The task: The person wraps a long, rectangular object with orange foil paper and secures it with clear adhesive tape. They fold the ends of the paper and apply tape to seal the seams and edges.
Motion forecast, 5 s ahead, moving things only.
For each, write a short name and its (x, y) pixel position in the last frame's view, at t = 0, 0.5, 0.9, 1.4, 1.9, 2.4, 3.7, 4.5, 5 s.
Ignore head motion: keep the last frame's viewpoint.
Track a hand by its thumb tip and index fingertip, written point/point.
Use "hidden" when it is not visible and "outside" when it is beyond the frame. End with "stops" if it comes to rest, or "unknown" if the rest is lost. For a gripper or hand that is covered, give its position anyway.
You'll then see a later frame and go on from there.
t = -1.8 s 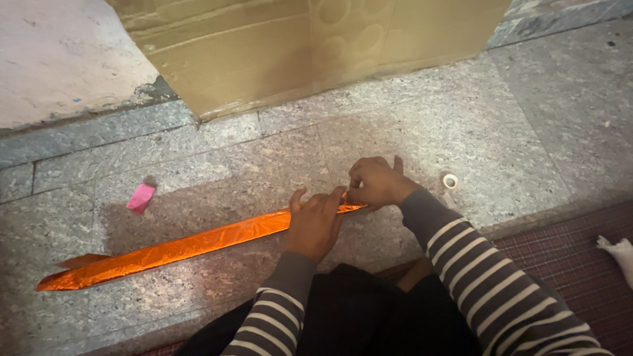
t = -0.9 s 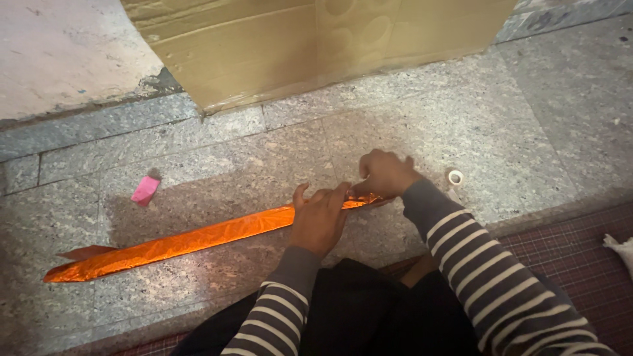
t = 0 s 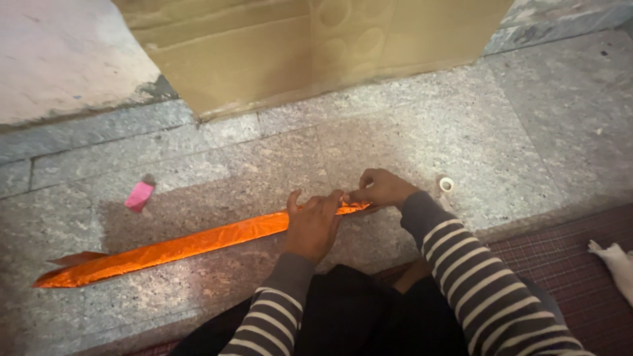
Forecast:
long box wrapped in orange foil paper: (203, 241) (204, 244) (205, 244) (209, 245) (213, 240) (377, 211) (304, 241) (323, 156) (311, 156)
left hand: (339, 217)/(339, 193) (331, 216)/(342, 192) (333, 219)/(348, 202) (337, 219)/(344, 196) (331, 215)/(327, 174) (296, 258)/(250, 265) (235, 318)/(219, 294) (276, 242)/(231, 194) (271, 251)/(224, 213)
right hand: (349, 200)/(364, 194) (353, 197)/(364, 194) (354, 199)/(366, 187) (359, 197)/(367, 188) (421, 136)/(422, 127) (523, 175)/(462, 115) (432, 309)/(432, 266) (438, 173)/(454, 142) (445, 180)/(442, 150)

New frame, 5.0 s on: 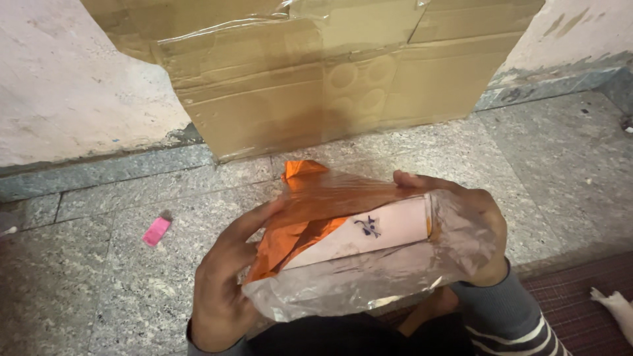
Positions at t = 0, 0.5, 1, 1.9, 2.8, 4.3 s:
left hand: (300, 282)/(266, 248) (276, 272)/(260, 267) (289, 309)/(234, 264) (291, 262)/(270, 231) (282, 260)/(285, 231) (304, 261)/(310, 247)
right hand: (446, 227)/(443, 202) (473, 245)/(439, 197) (434, 246)/(442, 209) (414, 237)/(432, 204) (419, 247)/(429, 204) (465, 198)/(472, 193)

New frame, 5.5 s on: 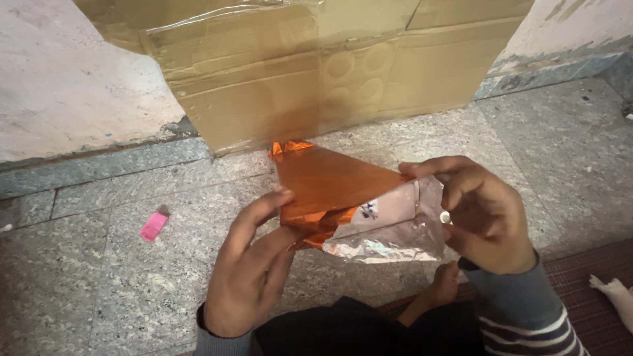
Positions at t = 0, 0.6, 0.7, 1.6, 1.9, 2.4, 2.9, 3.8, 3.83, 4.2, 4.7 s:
left hand: (295, 245)/(296, 229) (294, 242)/(293, 231) (292, 242)/(293, 231) (295, 244)/(296, 230) (293, 244)/(300, 226) (297, 246)/(304, 232) (298, 247)/(304, 231) (320, 238)/(313, 232) (320, 238)/(314, 231) (310, 232)/(308, 225) (311, 230)/(291, 215)
right hand: (437, 222)/(450, 208) (413, 226)/(415, 215) (416, 220)/(411, 212) (422, 236)/(426, 228) (448, 226)/(449, 221) (429, 217)/(437, 181) (412, 215)/(411, 178) (398, 212)/(400, 179) (399, 213)/(401, 179) (411, 224)/(409, 175) (396, 223)/(407, 181)

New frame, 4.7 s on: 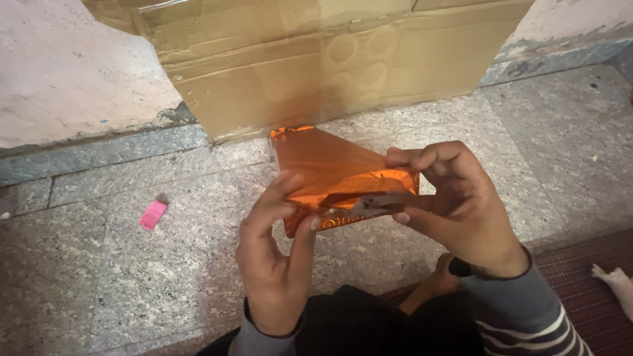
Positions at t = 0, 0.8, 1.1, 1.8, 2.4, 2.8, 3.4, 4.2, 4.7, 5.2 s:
left hand: (313, 219)/(292, 203) (307, 231)/(309, 220) (304, 230)/(306, 219) (304, 230)/(307, 219) (309, 231)/(297, 197) (320, 227)/(295, 205) (307, 229)/(302, 211) (316, 237)/(314, 205) (317, 232)/(311, 217) (317, 232)/(321, 208)
right hand: (402, 212)/(414, 168) (413, 210)/(405, 192) (408, 209)/(406, 201) (405, 223)/(402, 211) (398, 219)/(391, 181) (401, 206)/(401, 172) (409, 205)/(411, 169) (403, 205)/(407, 170) stops

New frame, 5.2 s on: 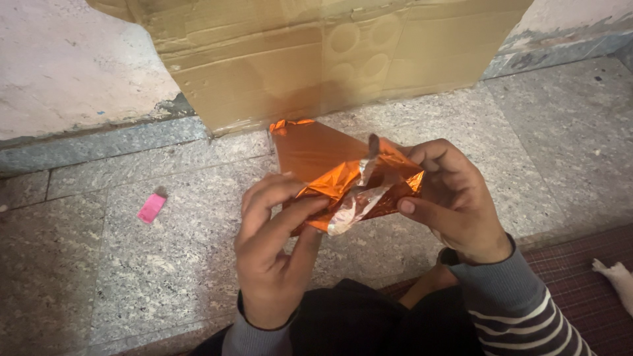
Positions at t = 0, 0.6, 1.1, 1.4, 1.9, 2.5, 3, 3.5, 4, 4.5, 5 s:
long box wrapped in orange foil paper: (321, 156) (321, 161) (323, 163) (324, 161) (324, 163) (321, 162) (319, 163) (320, 162) (326, 165) (332, 190) (337, 192)
left hand: (318, 227)/(323, 202) (317, 224)/(335, 222) (319, 239)/(281, 202) (298, 219)/(287, 208) (300, 228)/(312, 201) (295, 228)/(306, 215) (304, 240)/(304, 215) (290, 221)/(296, 212) (308, 241)/(312, 229) (322, 275)/(310, 280) (303, 284)/(260, 264)
right hand: (400, 202)/(406, 165) (394, 202)/(398, 178) (396, 196)/(402, 176) (398, 196)/(404, 177) (405, 207)/(403, 195) (400, 223)/(399, 192) (394, 229)/(392, 205) (393, 226)/(394, 205) (402, 224)/(405, 204) (412, 246)/(427, 241) (429, 262)/(432, 257)

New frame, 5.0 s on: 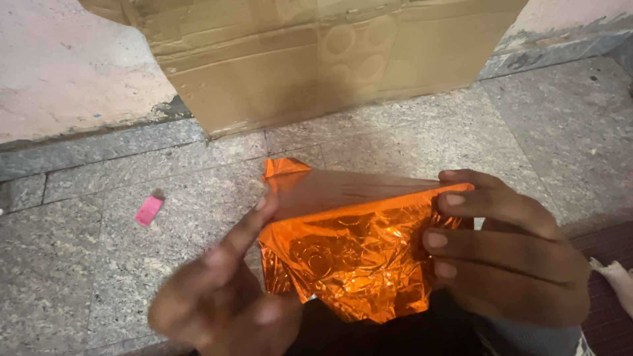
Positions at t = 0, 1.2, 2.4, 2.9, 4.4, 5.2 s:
long box wrapped in orange foil paper: (336, 198) (335, 214) (334, 207) (311, 158) (255, 267) (250, 266)
left hand: (302, 291)/(258, 275) (353, 333)/(347, 326) (366, 305)/(307, 264) (379, 226)/(364, 187) (365, 244)/(359, 204) (362, 246)/(360, 219)
right hand: (430, 268)/(433, 263) (405, 305)/(436, 179) (405, 272)/(419, 208) (415, 152)/(428, 149) (366, 212)/(375, 200) (387, 252)/(358, 221)

